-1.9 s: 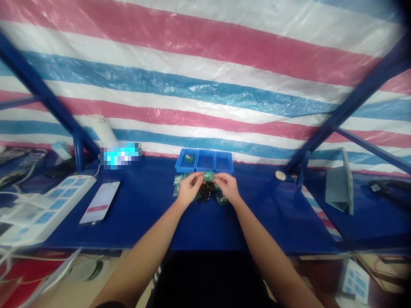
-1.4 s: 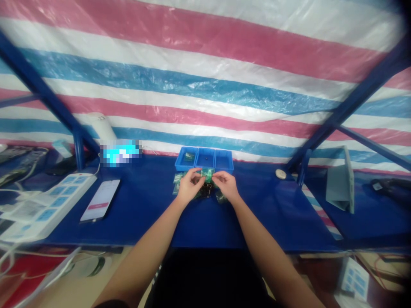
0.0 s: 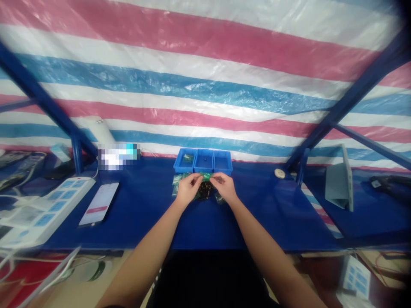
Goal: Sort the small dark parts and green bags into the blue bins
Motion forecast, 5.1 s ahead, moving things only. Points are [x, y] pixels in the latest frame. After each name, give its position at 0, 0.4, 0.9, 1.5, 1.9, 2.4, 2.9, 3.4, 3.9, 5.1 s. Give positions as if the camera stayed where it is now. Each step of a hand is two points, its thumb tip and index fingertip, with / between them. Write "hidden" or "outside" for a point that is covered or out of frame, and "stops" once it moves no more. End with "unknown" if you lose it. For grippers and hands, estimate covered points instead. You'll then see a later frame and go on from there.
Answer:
green plastic bag: [206, 177] [207, 178] [207, 178] [206, 178] [207, 178] [207, 178] [206, 176] [206, 176] [206, 177] [186, 163]
left hand: [201, 179]/[202, 178] [201, 178]/[202, 175] [203, 180]/[203, 176] [203, 179]/[199, 177] [202, 179]/[202, 178] [203, 180]/[201, 173] [201, 178]/[200, 176] [202, 179]/[201, 177] [200, 179]/[202, 174] [190, 172]/[186, 167]

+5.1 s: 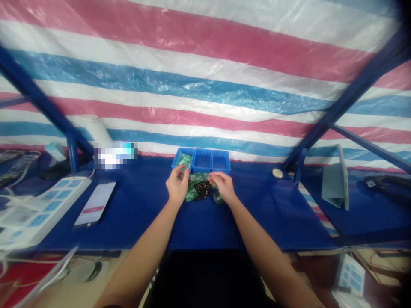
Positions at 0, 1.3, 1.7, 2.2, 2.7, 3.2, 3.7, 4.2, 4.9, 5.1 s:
small dark part: hidden hidden hidden hidden [206, 186] [205, 181] stops
left hand: [188, 171]/[185, 166] [184, 175]/[184, 173] [190, 176]/[188, 176] [195, 178]/[195, 179] [196, 178]/[197, 179] [199, 179]/[199, 180] [205, 183]/[205, 182] [202, 180]/[204, 182] [203, 180]/[204, 180] [203, 181]/[204, 178]
right hand: [213, 175]/[210, 175] [212, 177]/[209, 176] [212, 178]/[208, 177] [207, 188]/[204, 185] [208, 189]/[205, 187] [208, 182]/[205, 179] stops

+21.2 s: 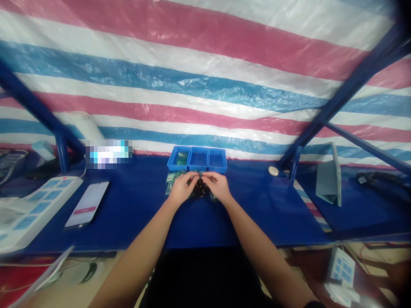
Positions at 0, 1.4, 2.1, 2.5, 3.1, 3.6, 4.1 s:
small dark part: [200, 175] [201, 175] [215, 167] hidden hidden hidden hidden
right hand: [204, 178]/[203, 174] [204, 178]/[203, 174] [216, 170]/[214, 165] [208, 179]/[204, 176] [206, 175]/[204, 171] [206, 174]/[205, 174] [207, 175]/[205, 174]

